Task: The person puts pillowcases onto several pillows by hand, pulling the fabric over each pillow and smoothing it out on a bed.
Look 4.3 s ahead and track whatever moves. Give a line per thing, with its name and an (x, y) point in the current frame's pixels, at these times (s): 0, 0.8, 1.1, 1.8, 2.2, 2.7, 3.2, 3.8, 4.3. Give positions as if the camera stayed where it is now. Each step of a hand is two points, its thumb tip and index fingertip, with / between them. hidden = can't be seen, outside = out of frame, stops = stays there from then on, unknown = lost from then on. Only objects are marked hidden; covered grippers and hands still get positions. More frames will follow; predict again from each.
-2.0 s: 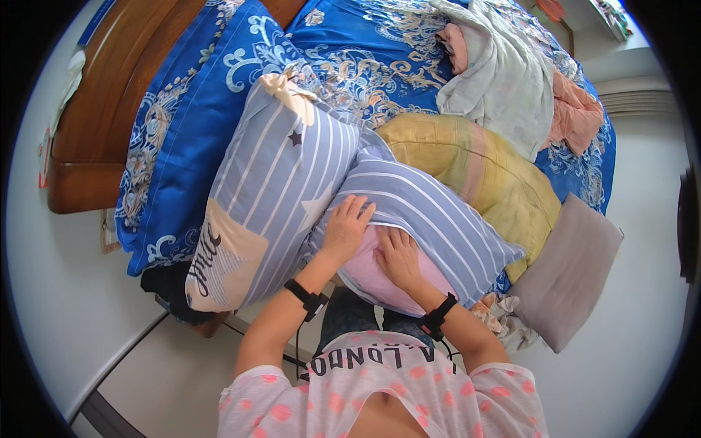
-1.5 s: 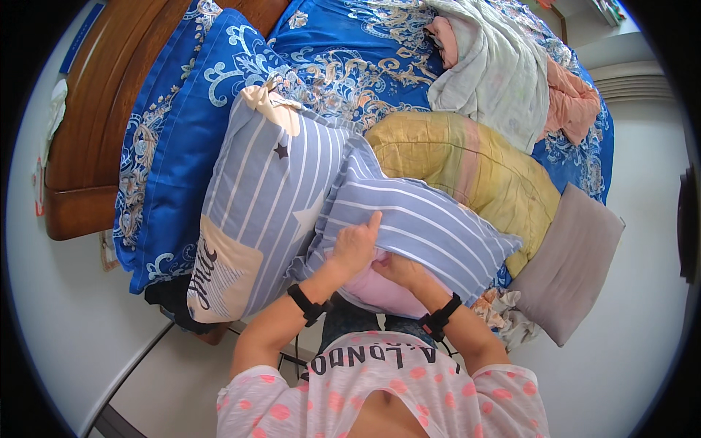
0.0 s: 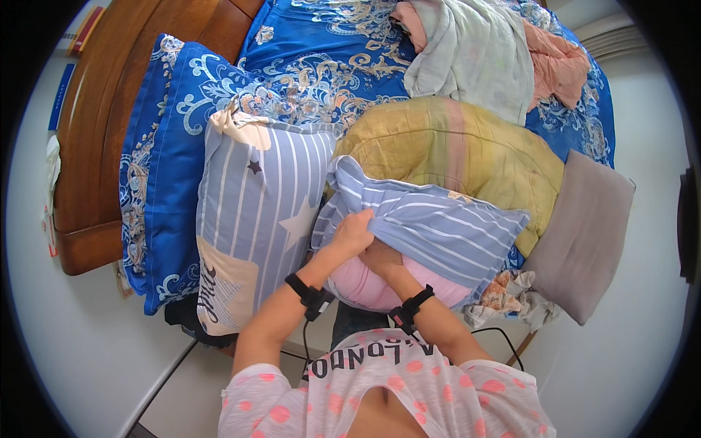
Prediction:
blue striped pillowcase: (422, 224) (419, 230) (419, 225) (415, 227) (414, 228) (416, 225) (424, 227) (435, 229) (444, 234)
pink pillow: (400, 276) (407, 280) (413, 279) (407, 275) (406, 276) (413, 281) (395, 279) (403, 279) (429, 287)
left hand: (364, 229)/(366, 218) (369, 238)/(373, 228) (367, 233)/(378, 218) (367, 234)/(376, 223) (365, 235)/(370, 226) (361, 229)/(369, 219) (387, 226)/(396, 215) (431, 252)/(440, 243) (461, 262)/(465, 254)
right hand: (358, 241)/(364, 228) (354, 250)/(356, 232) (359, 243)/(364, 226) (348, 247)/(353, 232) (350, 248)/(354, 233) (366, 260)/(375, 243) (378, 249)/(386, 234) (418, 249)/(425, 233) (463, 281)/(480, 269)

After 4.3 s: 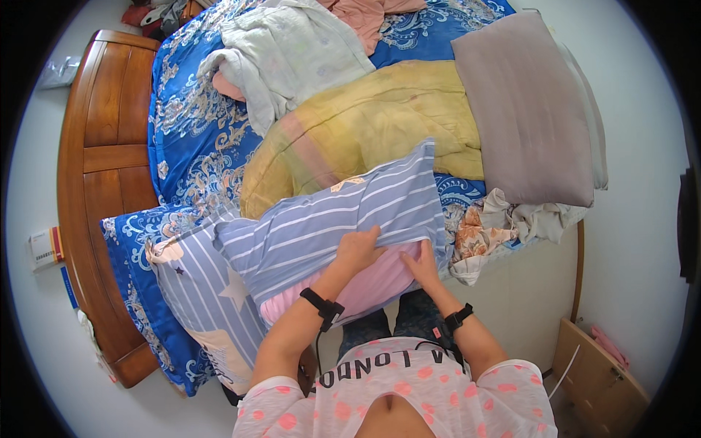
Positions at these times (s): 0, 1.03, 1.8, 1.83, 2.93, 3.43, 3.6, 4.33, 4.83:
blue striped pillowcase: (342, 230) (360, 173) (297, 210) (296, 209) (315, 250) (315, 271) (321, 260) (300, 270) (307, 263)
pink pillow: (367, 283) (382, 277) (348, 276) (347, 275) (342, 293) (335, 312) (341, 311) (336, 307) (343, 307)
left hand: (373, 244)/(372, 234) (344, 226)/(342, 204) (308, 261)/(299, 239) (303, 262)/(295, 239) (308, 294)/(304, 266) (255, 268)/(249, 251) (281, 262)/(279, 243) (273, 299)/(269, 287) (300, 304)/(294, 292)
right hand: (400, 256)/(415, 233) (376, 214)/(374, 187) (293, 194)/(300, 169) (291, 193)/(298, 168) (304, 247)/(304, 227) (298, 270)/(287, 254) (306, 285)/(294, 271) (287, 256)/(284, 224) (294, 250)/(295, 212)

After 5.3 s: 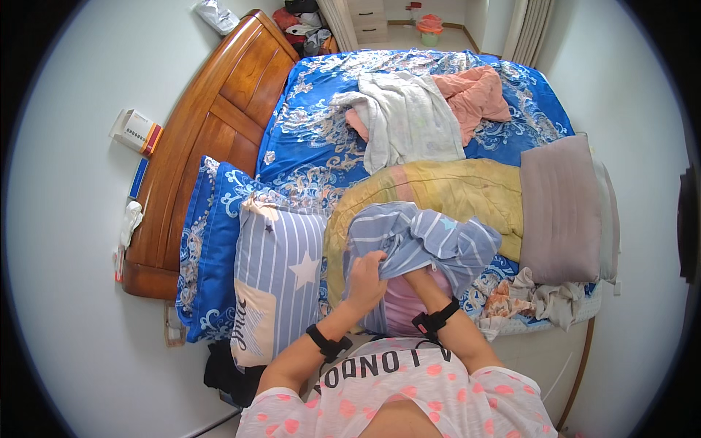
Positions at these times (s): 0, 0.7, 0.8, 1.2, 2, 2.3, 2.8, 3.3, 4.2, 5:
blue striped pillowcase: (407, 247) (405, 250) (400, 251) (400, 261) (401, 268) (398, 269) (396, 268) (389, 262) (400, 243) (382, 294)
pink pillow: (403, 301) (403, 304) (400, 304) (412, 311) (434, 310) (434, 307) (432, 304) (422, 310) (443, 271) (403, 258)
left hand: (381, 272)/(382, 257) (388, 278)/(383, 263) (396, 281)/(387, 266) (379, 254)/(364, 216) (342, 265)/(339, 243) (335, 271)/(333, 244) (327, 256)/(316, 236) (388, 265)/(386, 218) (358, 212)/(365, 208) (320, 283)/(315, 284)
right hand: (384, 246)/(399, 221) (378, 244)/(393, 226) (382, 244)/(396, 228) (379, 247)/(389, 227) (443, 280)/(440, 286) (477, 259)/(476, 264) (461, 231)/(460, 228) (456, 237)/(447, 235) (452, 250)/(456, 235) (423, 300)/(427, 293)

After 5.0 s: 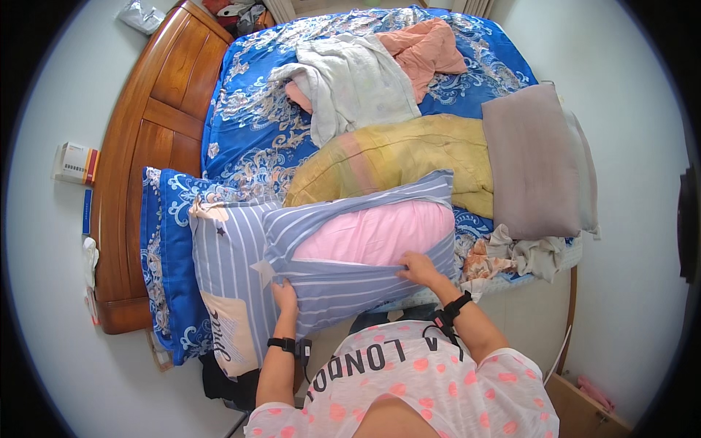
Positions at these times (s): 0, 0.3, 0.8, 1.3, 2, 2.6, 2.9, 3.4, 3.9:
blue striped pillowcase: (356, 276) (361, 286) (381, 278) (400, 215) (409, 210) (410, 213) (415, 214) (406, 221) (400, 231)
pink pillow: (372, 234) (373, 243) (379, 245) (384, 242) (389, 232) (416, 241) (417, 239) (407, 243) (375, 256)
left hand: (290, 275)/(286, 276) (362, 276)/(361, 258) (366, 277)/(367, 271) (441, 245)/(444, 236) (424, 229)/(428, 223) (415, 229)/(419, 225) (406, 233)/(410, 228) (398, 234)/(402, 228) (408, 252)/(409, 247)
right hand: (400, 276)/(403, 268) (380, 289)/(384, 280) (447, 253)/(452, 246) (442, 251)/(445, 246) (438, 228)/(439, 221) (458, 222)/(459, 217) (448, 226)/(447, 217) (443, 248)/(446, 242) (426, 246)/(427, 241)

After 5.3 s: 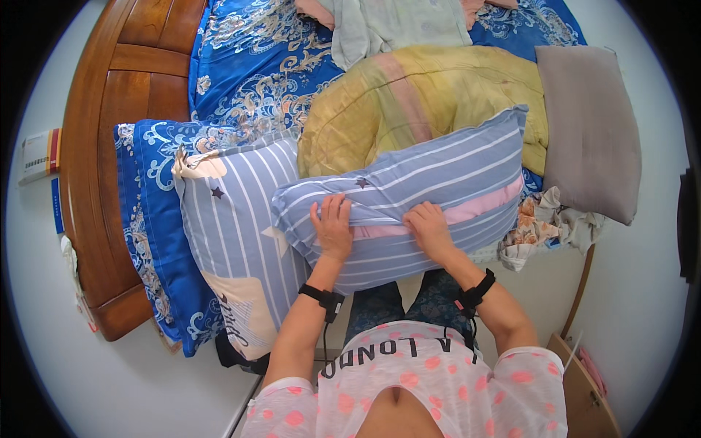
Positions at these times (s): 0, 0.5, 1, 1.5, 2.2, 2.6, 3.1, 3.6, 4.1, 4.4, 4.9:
blue striped pillowcase: (400, 206) (395, 209) (395, 205) (395, 207) (385, 206) (380, 220) (407, 224) (416, 229) (409, 225) (401, 221) (400, 218)
pink pillow: (396, 229) (380, 230) (408, 222) (413, 218) (411, 217) (424, 209) (456, 204) (465, 205) (477, 189) (465, 193) (477, 193)
left hand: (350, 218)/(348, 202) (338, 233)/(339, 227) (335, 237)/(299, 235) (328, 240)/(305, 230) (312, 244)/(316, 239) (333, 248)/(338, 231) (348, 240)/(359, 239) (358, 244)/(368, 238) (339, 237)/(344, 227) (353, 238)/(337, 223) (363, 250)/(361, 247)
right hand: (408, 228)/(405, 223) (380, 218)/(378, 214) (348, 223)/(342, 215) (350, 231)/(339, 222) (339, 251)/(338, 239) (356, 247)/(361, 224) (377, 256)/(385, 245) (381, 252)/(387, 245) (433, 211)/(437, 210) (409, 225)/(412, 224) (429, 216)/(432, 215)

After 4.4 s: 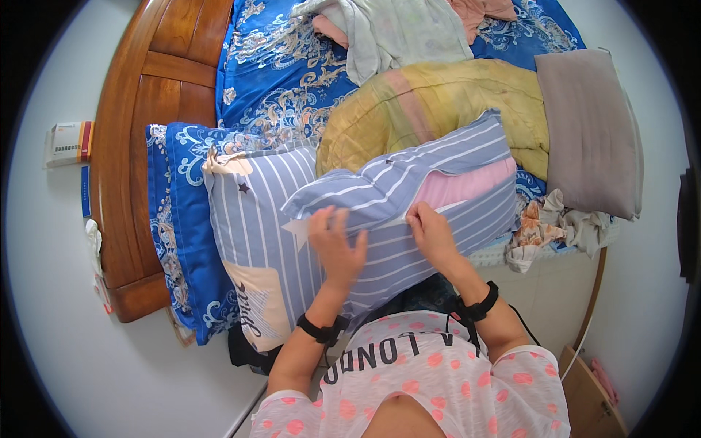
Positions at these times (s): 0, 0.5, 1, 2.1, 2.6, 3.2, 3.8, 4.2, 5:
blue striped pillowcase: (403, 214) (403, 213) (412, 206) (454, 198) (471, 193) (471, 189) (464, 194) (444, 200) (415, 212)
pink pillow: (460, 186) (472, 188) (473, 199) (514, 182) hidden hidden hidden hidden hidden
left hand: (360, 228)/(346, 213) (370, 242)/(368, 238) (411, 233)/(413, 221) (451, 221)/(454, 214) (486, 209)/(487, 203) (497, 201)/(498, 196) (472, 213)/(480, 202) (408, 225)/(407, 216) (316, 230)/(295, 229)
right hand: (411, 217)/(414, 216) (430, 211)/(433, 210) (429, 225)/(431, 224) (502, 195)/(502, 195) (509, 194)/(510, 194) (516, 188)/(517, 188) (510, 201)/(508, 190) (491, 202)/(491, 183) (397, 213)/(391, 191)

